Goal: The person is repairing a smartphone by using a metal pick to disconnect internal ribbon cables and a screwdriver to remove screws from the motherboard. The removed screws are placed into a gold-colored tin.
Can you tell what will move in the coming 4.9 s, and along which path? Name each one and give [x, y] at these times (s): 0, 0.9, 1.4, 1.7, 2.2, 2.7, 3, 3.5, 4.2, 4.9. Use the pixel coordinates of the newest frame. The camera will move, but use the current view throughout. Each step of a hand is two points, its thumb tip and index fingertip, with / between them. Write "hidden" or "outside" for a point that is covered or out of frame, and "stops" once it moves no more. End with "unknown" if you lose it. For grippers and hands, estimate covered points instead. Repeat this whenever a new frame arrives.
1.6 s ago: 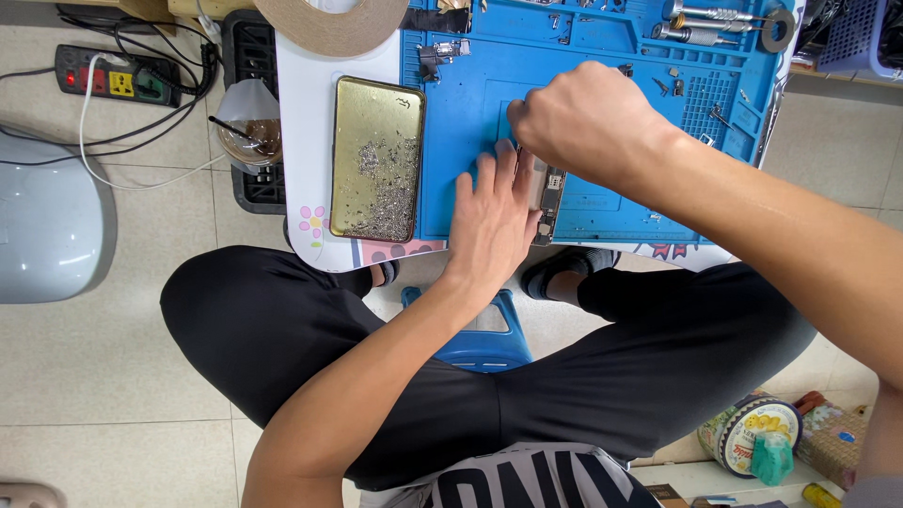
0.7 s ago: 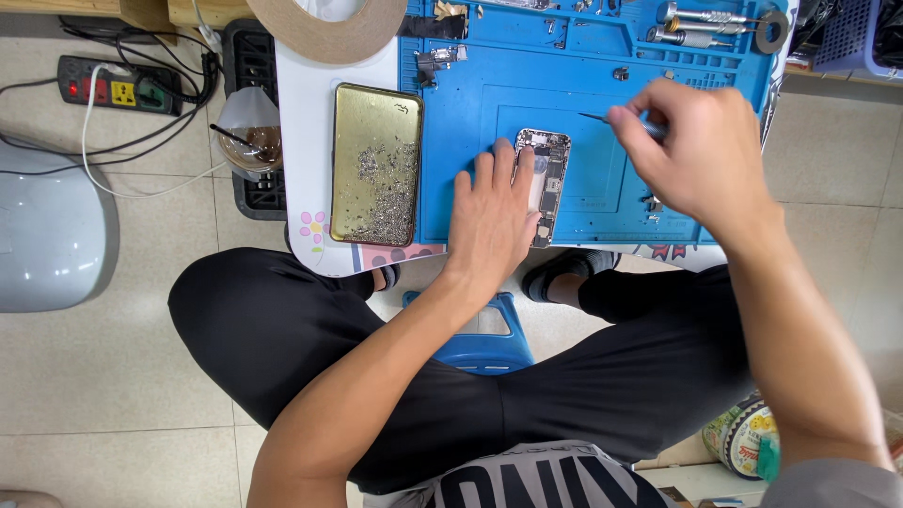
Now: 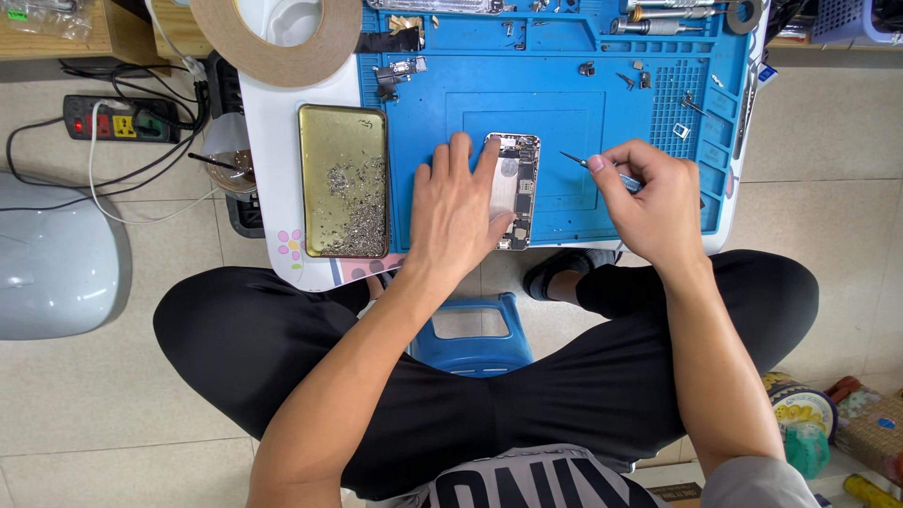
blue precision screwdriver: [625, 181] [650, 164] [650, 162] [643, 159] [551, 216] [580, 197] [580, 190] [596, 171] [672, 162] [729, 189]
gold tin tray of tiny screws: [344, 181] [344, 181] [345, 183] [372, 184] [477, 215] [507, 189] [506, 184] [498, 171] [528, 181] [525, 184]
left hand: [506, 224]/[494, 145] [324, 170]/[294, 162] [302, 167]/[298, 158] [331, 162]/[337, 169] [445, 193]/[445, 202] [525, 177]/[497, 152] [520, 172]/[502, 143] [513, 170]/[485, 131] [531, 192]/[512, 139] [535, 197]/[516, 147]
right hand: [597, 158]/[596, 174] [629, 134]/[619, 146] [629, 134]/[621, 143] [621, 136]/[610, 145] [511, 220]/[516, 226] [540, 193]/[544, 211] [544, 183]/[546, 200] [587, 170]/[572, 178] [647, 157]/[660, 146] [764, 195]/[719, 175]

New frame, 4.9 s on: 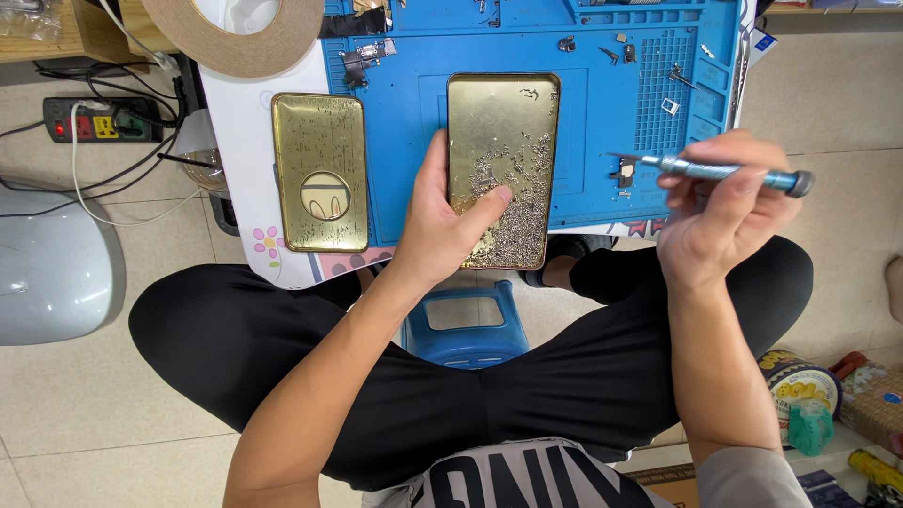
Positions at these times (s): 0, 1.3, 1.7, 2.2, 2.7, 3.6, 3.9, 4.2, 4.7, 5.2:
blue precision screwdriver: [713, 169] [752, 165] [639, 208] [643, 210] [656, 206] [595, 243] [606, 246] [600, 251] [543, 282] [543, 284]
gold tin tray of tiny screws: [501, 172] [492, 163] [490, 160] [494, 155] [500, 157] [508, 161] [511, 163] [512, 164] [518, 169] [518, 169]
left hand: [511, 186]/[490, 133] [516, 189]/[478, 124] [505, 174]/[476, 120] [517, 198]/[477, 116] [485, 181]/[479, 130] [484, 200]/[477, 137] [475, 187]/[477, 145] [476, 185]/[479, 142] [479, 185]/[485, 146] [473, 181]/[488, 144]
right hand: [749, 175]/[704, 155] [802, 173]/[745, 147] [668, 211]/[621, 196] [688, 224]/[620, 197] [703, 221]/[645, 189] [583, 237]/[572, 231] [609, 258]/[584, 231] [613, 273]/[567, 230] [531, 285]/[512, 268] [529, 288]/[521, 272]

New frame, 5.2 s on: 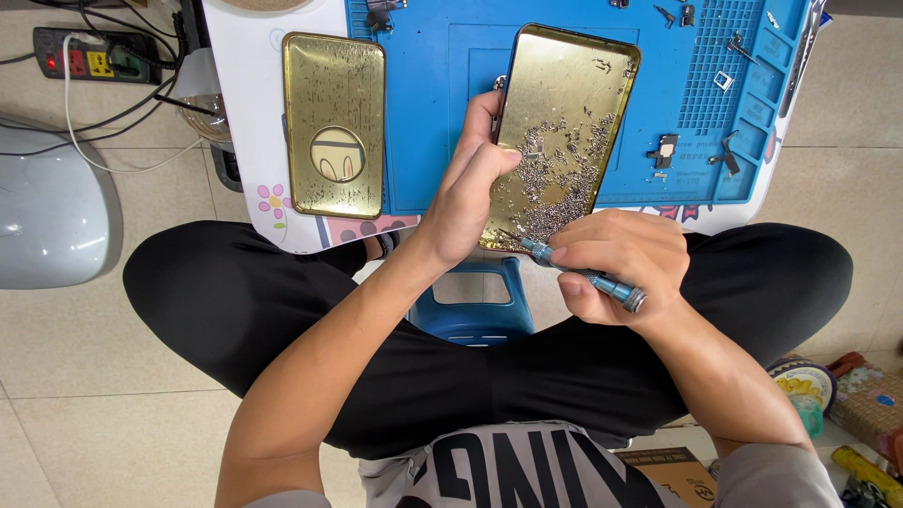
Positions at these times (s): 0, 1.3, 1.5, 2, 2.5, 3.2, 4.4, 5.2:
blue precision screwdriver: [581, 271] [561, 266] [555, 267] [562, 265] [640, 185] [636, 165] [608, 148] [601, 152]
gold tin tray of tiny screws: [557, 140] [561, 143] [562, 147] [559, 147] [447, 102] [321, 117] stops
left hand: [508, 149]/[528, 108] [503, 148]/[533, 110] [506, 150]/[535, 114] [504, 147]/[531, 112] [411, 82]/[424, 55] [282, 112]/[272, 94] [518, 154]/[519, 132] [513, 155]/[521, 143]
right hand: [566, 275]/[556, 256] [545, 275]/[534, 255] [538, 275]/[528, 256] [548, 274]/[537, 254] [675, 173]/[628, 173] [661, 152]/[622, 144] [624, 134]/[596, 131] [607, 137]/[583, 133]

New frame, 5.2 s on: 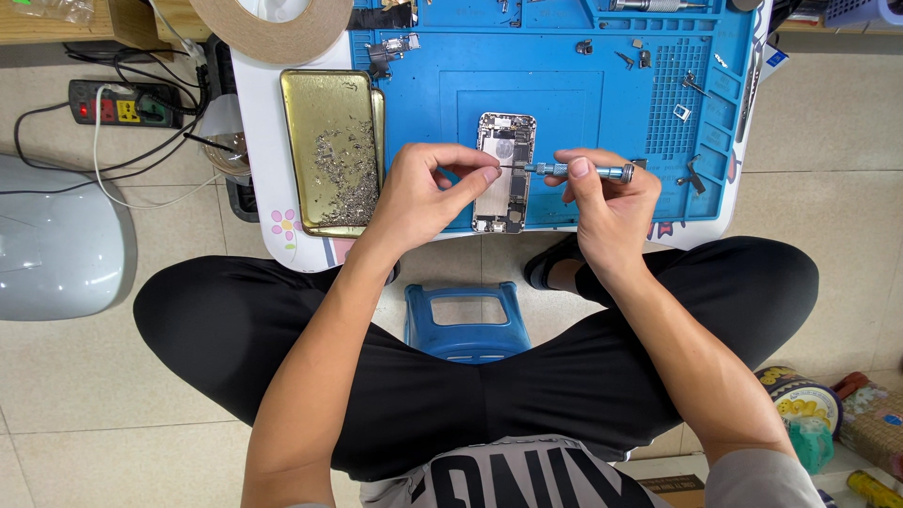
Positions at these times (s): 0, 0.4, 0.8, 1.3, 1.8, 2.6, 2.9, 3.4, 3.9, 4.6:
blue precision screwdriver: [570, 169] [568, 171] [567, 172] [577, 167] [583, 161] [594, 173] [602, 172] [600, 185] stops
left hand: [494, 173]/[501, 163] [493, 176]/[499, 169] [496, 178]/[499, 170] [494, 174]/[500, 165] [337, 144]/[338, 146] [524, 184]/[523, 169] [515, 174]/[519, 169] [515, 176]/[522, 177] stops
right hand: [573, 156]/[554, 154] [573, 158]/[554, 158] [572, 161]/[554, 161] [583, 151]/[562, 150] [594, 146]/[571, 148] [611, 163]/[581, 161] [629, 157]/[590, 160] [613, 176]/[588, 174] [606, 173]/[584, 176] [614, 163]/[587, 172]

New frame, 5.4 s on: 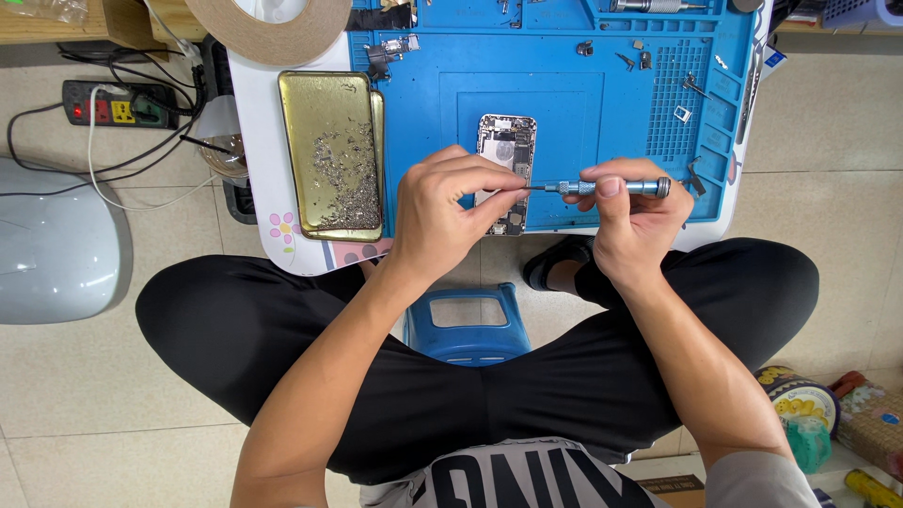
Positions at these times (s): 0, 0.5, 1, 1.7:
blue precision screwdriver: [601, 188] [602, 182] [595, 121] [544, 101]
left hand: [519, 185]/[524, 187] [512, 185]/[518, 159] [489, 194]/[484, 143] [496, 192]/[489, 137]
right hand: [603, 175]/[586, 178] [611, 168]/[590, 174] [596, 100]/[589, 108] [528, 90]/[537, 99]

